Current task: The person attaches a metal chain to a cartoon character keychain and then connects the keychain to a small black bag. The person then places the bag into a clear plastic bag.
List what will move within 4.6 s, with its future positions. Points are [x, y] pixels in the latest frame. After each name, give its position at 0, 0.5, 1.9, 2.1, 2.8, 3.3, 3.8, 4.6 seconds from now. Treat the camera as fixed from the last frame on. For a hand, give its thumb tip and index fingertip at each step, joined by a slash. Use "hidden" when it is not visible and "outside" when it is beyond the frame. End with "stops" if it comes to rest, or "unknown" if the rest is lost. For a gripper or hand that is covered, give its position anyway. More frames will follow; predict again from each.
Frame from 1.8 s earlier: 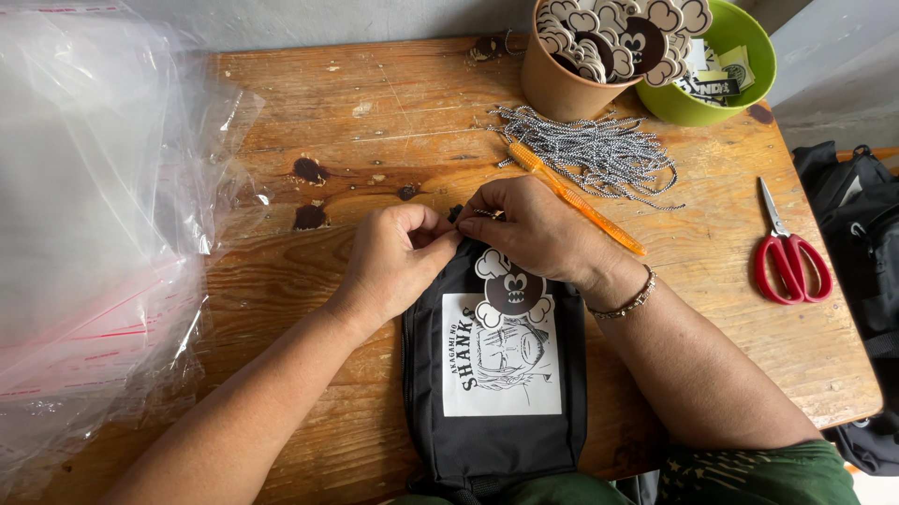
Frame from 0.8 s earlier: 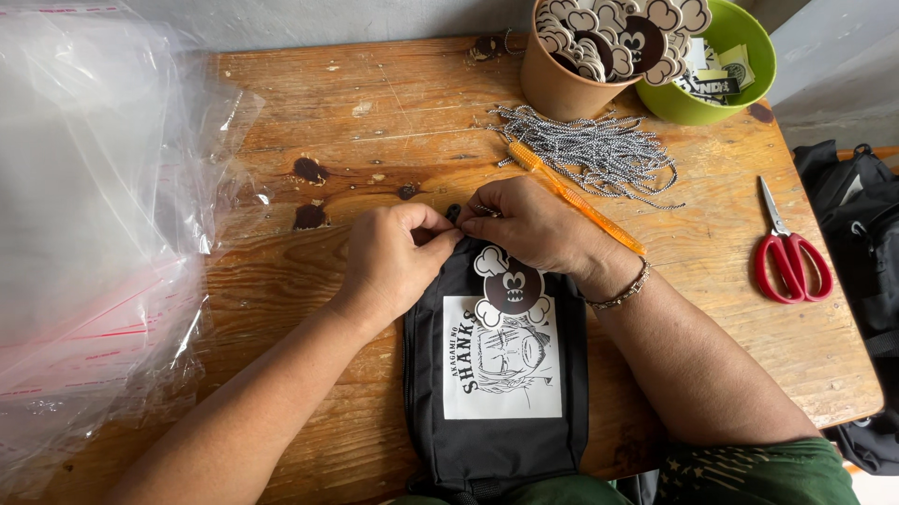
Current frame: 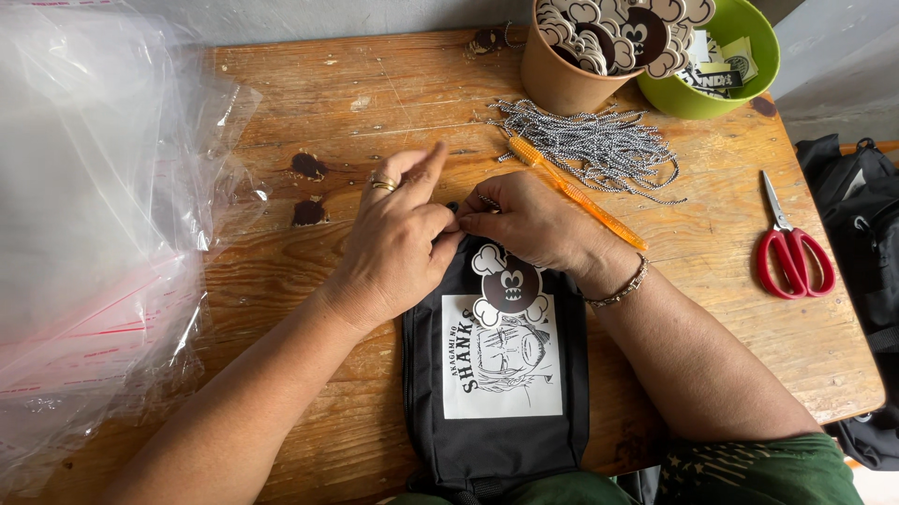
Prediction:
skull and crossbones cartoon tag: [510, 285] [508, 286] [508, 282] [508, 284] [508, 278] [504, 278] [480, 255] [474, 251]
left hand: [455, 233]/[447, 229] [458, 236]/[444, 230] [455, 241]/[451, 238] [453, 239]/[444, 240] [452, 236]/[449, 228] [445, 232]/[447, 227] [451, 213]/[446, 217] [447, 197]/[436, 206]
right hand: [460, 224]/[459, 225] [467, 220]/[462, 225] [458, 223]/[459, 229] [458, 226]/[460, 231] [463, 224]/[454, 218] [456, 226]/[455, 214] [494, 209]/[463, 206] [484, 218]/[471, 207]

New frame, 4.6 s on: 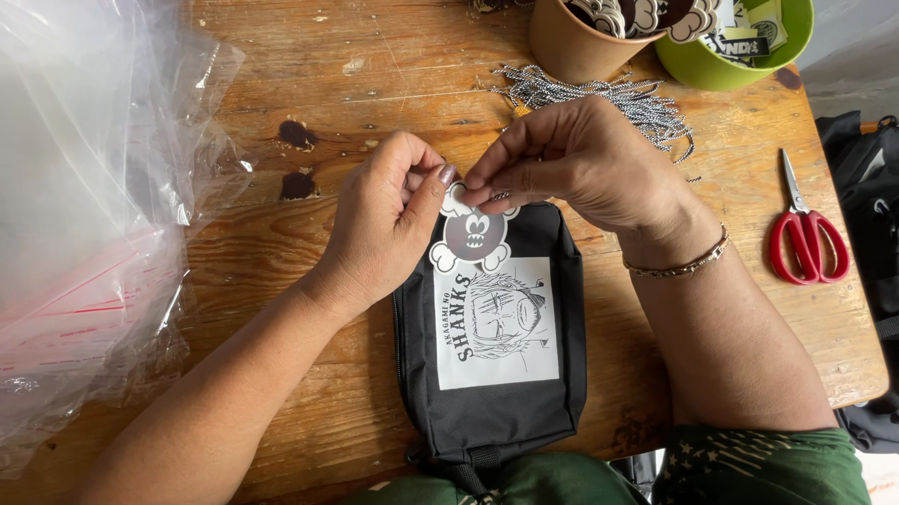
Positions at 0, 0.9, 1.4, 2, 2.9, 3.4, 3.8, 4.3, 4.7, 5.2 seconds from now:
short metal ball chain: [473, 192] [469, 183] [469, 173] [470, 156] [448, 164] [444, 170] [442, 168] [444, 167] [443, 171] [449, 159]
left hand: [445, 171]/[433, 181] [448, 167]/[439, 180] [463, 187]/[451, 194] [451, 176]/[449, 183] [429, 171]/[423, 178] [428, 164]/[422, 171] [421, 157]/[424, 161] [430, 155]/[432, 151] stops
right hand: [486, 195]/[471, 182] [492, 175]/[482, 154] [493, 145]/[492, 129] [468, 154]/[479, 156] [450, 171]/[447, 178] [451, 174]/[442, 181] [440, 182]/[438, 174] [436, 177]/[437, 180] [441, 191]/[437, 192] [454, 165]/[447, 168]

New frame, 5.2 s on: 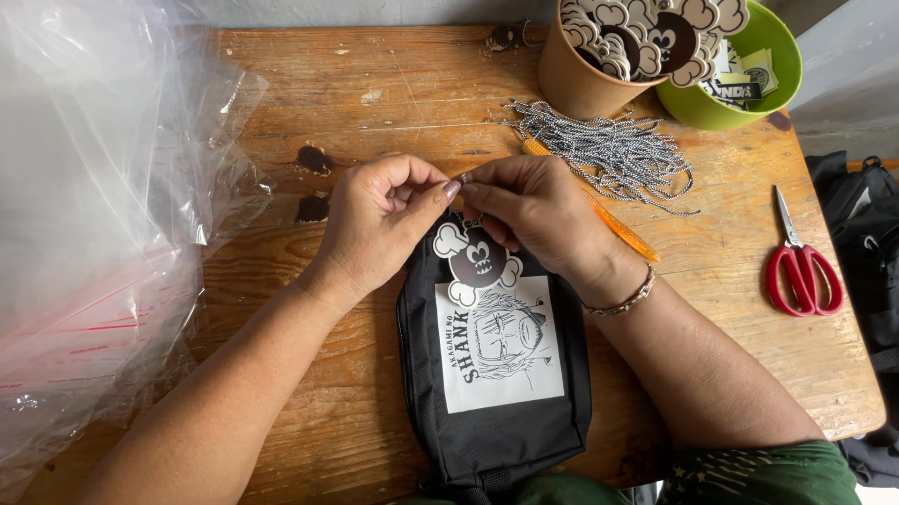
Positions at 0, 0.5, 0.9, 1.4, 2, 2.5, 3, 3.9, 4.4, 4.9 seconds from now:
short metal ball chain: [464, 188] [463, 196] [457, 198] [461, 203] [463, 217] [461, 210] [452, 206] [449, 198] [456, 195] [462, 204]
left hand: [450, 187]/[452, 185] [453, 191]/[455, 187] [445, 192]/[453, 182] [448, 211]/[452, 200] [454, 216]/[448, 216] [456, 223]/[460, 192] [456, 206]/[460, 207] [444, 195]/[443, 195] [451, 204]/[444, 202] [462, 216]/[454, 201]
right hand: [468, 193]/[461, 197] [450, 213]/[455, 229] [454, 206]/[457, 226] [467, 207]/[463, 222] [465, 208]/[463, 216] [461, 217]/[456, 206] [465, 205]/[461, 207] [460, 207]/[459, 202] [468, 202]/[470, 194] [463, 194]/[464, 191]

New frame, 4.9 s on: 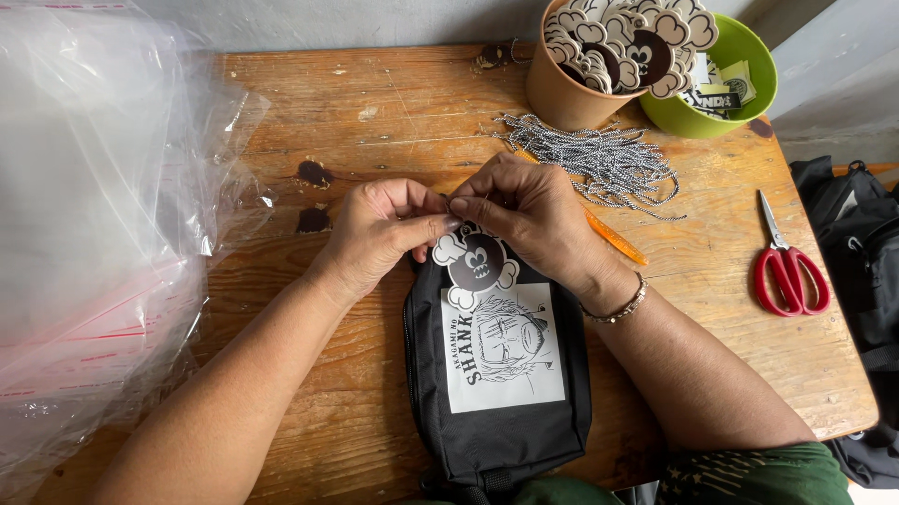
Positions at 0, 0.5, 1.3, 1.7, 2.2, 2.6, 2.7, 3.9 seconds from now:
skull and crossbones cartoon tag: [476, 261] [478, 255] [499, 255] stops
left hand: [455, 225]/[448, 210] [447, 214]/[446, 198] [456, 230]/[454, 214] [450, 214]/[448, 201] [453, 211]/[449, 206] [450, 205]/[449, 206] [448, 206]/[447, 206] [455, 197]/[450, 202]
right hand: [455, 203]/[456, 200] [471, 242]/[468, 216] [501, 207]/[482, 191] [461, 225]/[449, 208] [459, 223]/[456, 216] [458, 217]/[458, 210] [461, 217]/[459, 210] [462, 216]/[465, 217]

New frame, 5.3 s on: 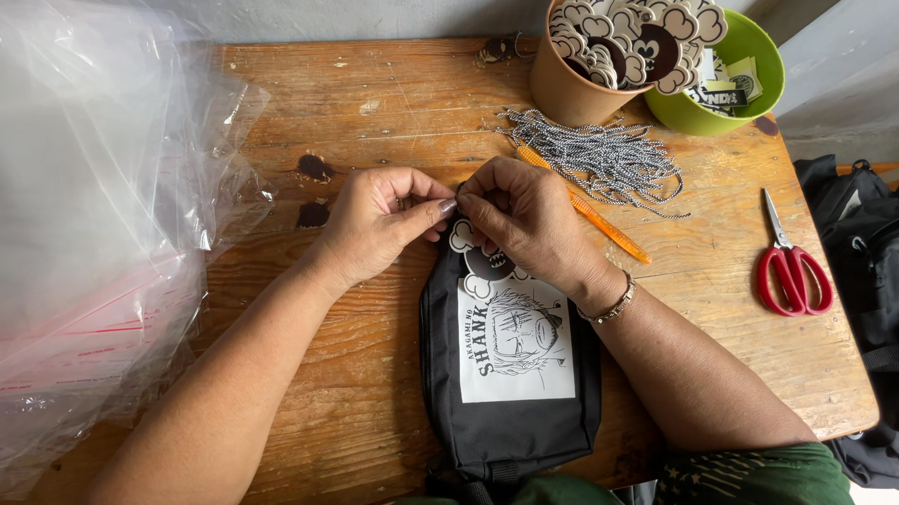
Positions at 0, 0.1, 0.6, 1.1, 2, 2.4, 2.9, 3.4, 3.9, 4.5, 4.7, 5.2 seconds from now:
skull and crossbones cartoon tag: [489, 254] [489, 255] [489, 254] [488, 252] [483, 255] [481, 254] [478, 257] [485, 253] [472, 260] [471, 269] [474, 264] [485, 253]
left hand: [453, 206]/[455, 197] [453, 203]/[455, 196] [449, 202]/[452, 212] [448, 197]/[448, 203] [448, 204]/[437, 190] [452, 200]/[452, 194] [446, 203]/[449, 199] [442, 201]/[446, 216] [443, 197]/[452, 215] [451, 207]/[455, 218] stops

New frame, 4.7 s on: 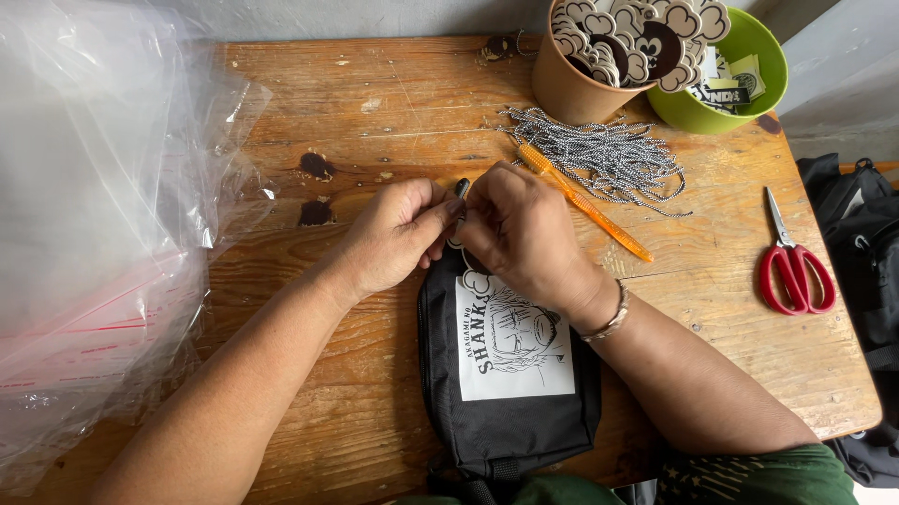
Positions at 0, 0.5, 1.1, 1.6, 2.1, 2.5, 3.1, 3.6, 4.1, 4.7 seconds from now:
skull and crossbones cartoon tag: [475, 262] [486, 251] [485, 256] [487, 253] [486, 241] [490, 242] [486, 242] [490, 243] stops
short metal ball chain: [461, 212] [459, 201] [464, 205] [459, 205] [453, 190] [459, 196] [461, 196] [458, 200] [459, 208] [466, 205]
left hand: [458, 207]/[460, 223] [457, 200]/[456, 222] [458, 206]/[460, 224] [454, 202]/[459, 211] [442, 184]/[444, 186] [455, 200]/[455, 178] [457, 192]/[451, 161] [453, 201]/[444, 167] [452, 201]/[434, 160] [466, 212]/[473, 196]
right hand: [469, 211]/[477, 211] [468, 203]/[463, 197] [467, 202]/[477, 202] [470, 211]/[472, 211] [464, 193]/[471, 198] [467, 200]/[474, 198] [464, 200]/[465, 194] [459, 200]/[460, 196] [460, 214]/[466, 202] [463, 196]/[474, 192]

